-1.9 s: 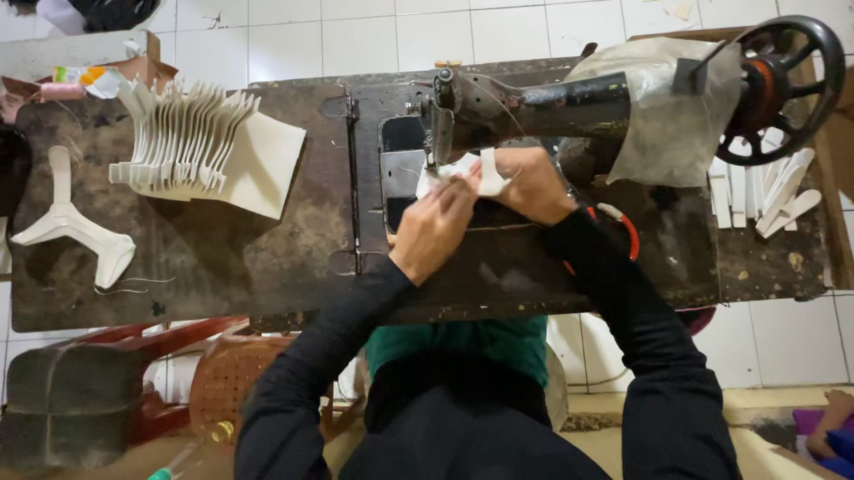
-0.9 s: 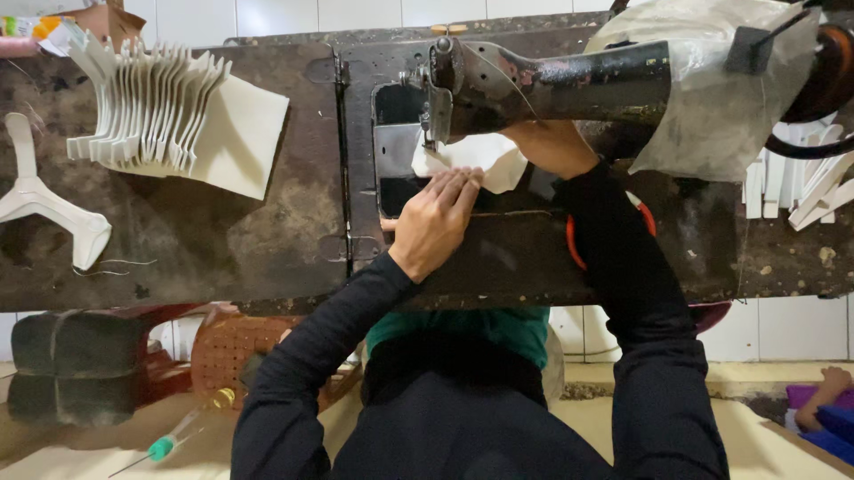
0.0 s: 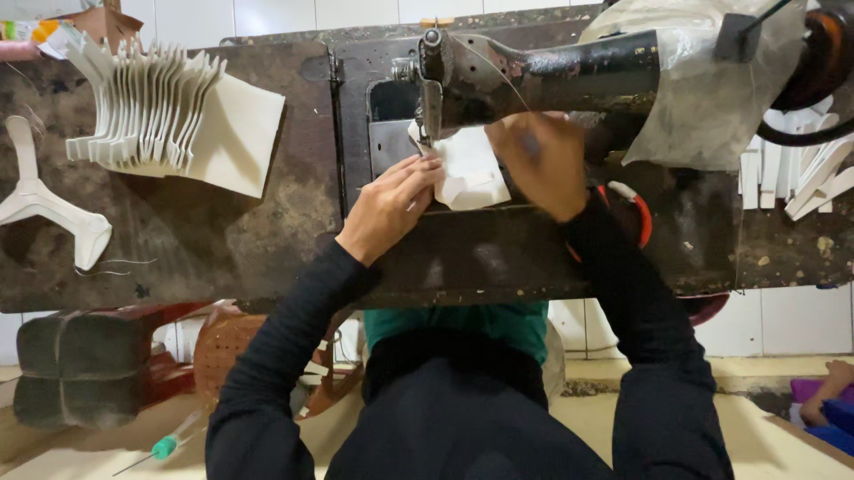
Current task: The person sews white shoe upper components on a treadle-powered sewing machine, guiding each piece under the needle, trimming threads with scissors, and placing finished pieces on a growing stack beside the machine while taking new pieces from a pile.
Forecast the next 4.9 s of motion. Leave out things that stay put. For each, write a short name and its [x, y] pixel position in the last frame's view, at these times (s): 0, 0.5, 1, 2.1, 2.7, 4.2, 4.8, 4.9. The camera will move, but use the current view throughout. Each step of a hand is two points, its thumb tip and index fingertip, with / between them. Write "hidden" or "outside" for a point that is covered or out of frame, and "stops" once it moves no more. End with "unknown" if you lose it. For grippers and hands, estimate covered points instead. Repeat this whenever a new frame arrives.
white shoe upper piece: [466, 169] [462, 174] [466, 167] [476, 149] [489, 147] [398, 130] [397, 153] [398, 150]
left hand: [429, 189]/[438, 172] [444, 223]/[439, 210] [450, 215]/[460, 191] [441, 177]/[451, 165] [454, 179]/[445, 155] [441, 185]/[438, 169] [470, 178]/[448, 152] [472, 173]/[450, 148]
right hand: [485, 146]/[502, 147] [489, 225]/[485, 216] [490, 216]/[488, 200] [495, 198]/[481, 181] [483, 213]/[469, 194] [481, 126]/[478, 104] [490, 125]/[490, 96] [492, 124]/[492, 95]

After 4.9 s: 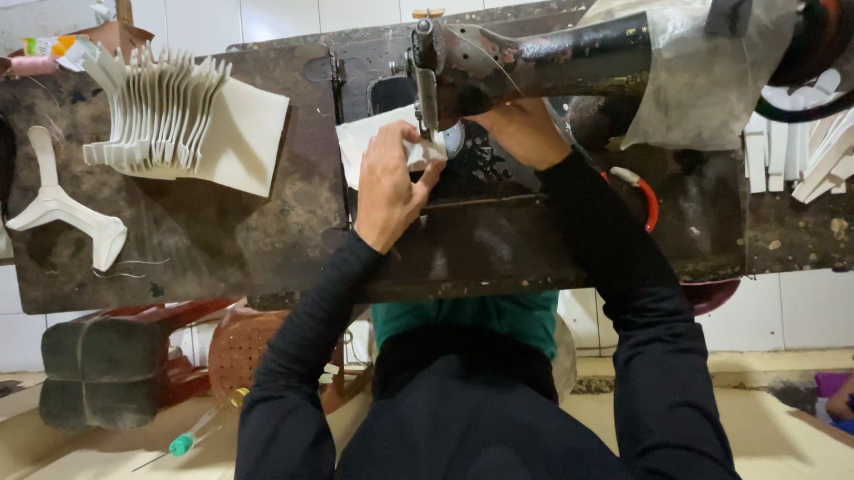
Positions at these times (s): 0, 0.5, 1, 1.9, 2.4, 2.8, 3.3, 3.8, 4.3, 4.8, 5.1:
white shoe upper piece: [372, 140] [383, 104] [386, 93] [375, 120] stops
left hand: [441, 160]/[415, 133] [433, 151]/[412, 127] [429, 143]/[417, 132] [365, 163]/[355, 146] [648, 266]/[674, 263] [715, 239]/[732, 231] [716, 222]/[735, 213] [674, 247]/[690, 237] [658, 259]/[675, 249] stops
right hand: [461, 109]/[461, 79] [503, 148]/[501, 121] [853, 24]/[852, 42] [588, 240]/[591, 242] outside outside outside outside outside outside outside

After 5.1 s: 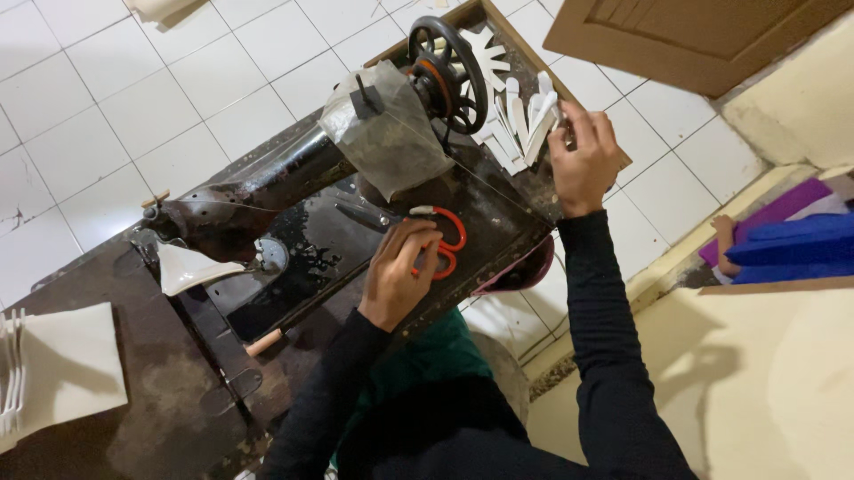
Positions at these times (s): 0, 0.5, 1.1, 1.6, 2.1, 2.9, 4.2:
white rounded strip: hidden [513, 113] [533, 101] [354, 267] [267, 332] [261, 325] [261, 224]
left hand: [434, 246]/[434, 236] [438, 243]/[440, 231] [438, 234]/[437, 223] [348, 256]/[339, 244] [255, 313]/[258, 311] [246, 313]/[224, 297] [225, 297]/[214, 284]
right hand: [563, 127]/[566, 104] [519, 126]/[515, 104] [545, 112]/[550, 101] [368, 257]/[365, 237] [271, 315]/[265, 305] outside [267, 219]/[273, 220]

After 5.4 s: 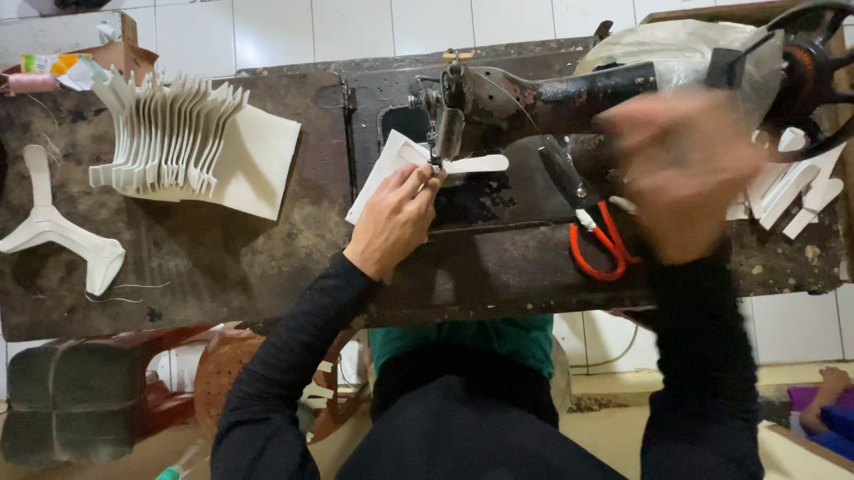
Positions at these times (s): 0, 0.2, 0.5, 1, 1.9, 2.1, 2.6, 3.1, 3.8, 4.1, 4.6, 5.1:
white shoe upper piece: [388, 168] [390, 170] [392, 170] [385, 162] [386, 158] [387, 157] [413, 216] [461, 220] [466, 214] [468, 213] [471, 208] [479, 181]
white rounded strip: [474, 165] [478, 168] [480, 167] [471, 176] [463, 170] [464, 170] [474, 161] hidden hidden hidden hidden [407, 158]
left hand: [429, 206]/[441, 173] [433, 207]/[444, 177] [435, 207]/[447, 176] [420, 207]/[428, 185] [427, 194]/[427, 181] [429, 194]/[429, 183] [421, 177]/[418, 166] [424, 223]/[432, 191] [432, 193]/[432, 181] [437, 195]/[434, 186] [435, 192]/[432, 183] [451, 222]/[454, 204]
right hand: [650, 120]/[651, 126] [838, 31]/[819, 70] [852, 109]/outside [471, 89]/[456, 77] [485, 182]/[472, 165] [483, 181]/[470, 166] [483, 136]/[487, 122] [480, 135]/[483, 92] [482, 139]/[480, 128] [483, 136]/[483, 117] [478, 138]/[481, 108] [480, 136]/[491, 90]

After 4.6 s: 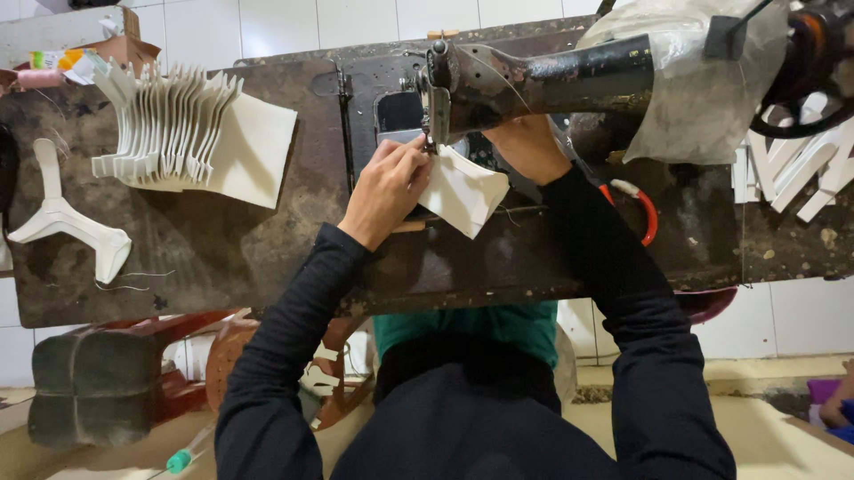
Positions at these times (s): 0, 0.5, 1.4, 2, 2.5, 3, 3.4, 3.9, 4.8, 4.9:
white shoe upper piece: [466, 191] [472, 162] [467, 158] [467, 157] [404, 104] [403, 99] [405, 88] [404, 76] [402, 53] [400, 52]
white rounded strip: hidden [393, 136] hidden hidden [432, 194] [435, 190] [440, 179] [442, 165] [441, 147] [441, 146]
left hand: [424, 172]/[421, 162] [439, 201]/[442, 183] [424, 153]/[418, 144] [420, 154]/[418, 145] [446, 190]/[426, 191] [428, 176]/[423, 137] [438, 183]/[428, 135] [433, 177]/[431, 134] [434, 157]/[435, 126] [436, 157]/[434, 131]
right hand: [465, 115]/[467, 83] [465, 111]/[474, 62] [473, 115]/[470, 95] [470, 110]/[468, 88] [474, 115]/[480, 71] [465, 178]/[456, 162] [469, 181]/[456, 164] [471, 180]/[458, 164] [481, 123]/[477, 113] [480, 117]/[477, 101]

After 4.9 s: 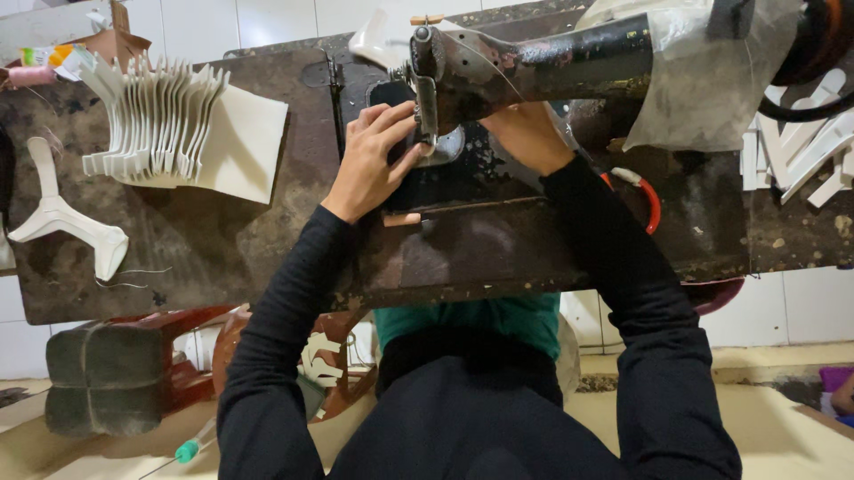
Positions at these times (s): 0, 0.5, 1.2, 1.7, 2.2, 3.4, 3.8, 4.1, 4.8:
white shoe upper piece: [380, 40] [367, 43] [317, 132] [340, 211] [430, 265] [467, 226] [460, 212] [462, 205] [464, 190]
white rounded strip: [427, 139] [408, 112] [401, 138] [418, 154] [429, 161] [436, 169] [435, 149] hidden hidden
left hand: [421, 150]/[419, 123] [422, 151]/[418, 123] [416, 165]/[406, 135] [416, 197]/[417, 155] [434, 188]/[429, 165] [438, 192]/[428, 156] [434, 175]/[415, 136] [431, 167]/[415, 130] [430, 156]/[414, 125]
right hand: [467, 107]/[464, 90] [469, 111]/[472, 118] [467, 110]/[465, 98] [467, 112]/[463, 95] [469, 112]/[469, 101] [468, 173]/[452, 161] [471, 176]/[458, 161] [509, 177]/[499, 161] outside/[842, 46]

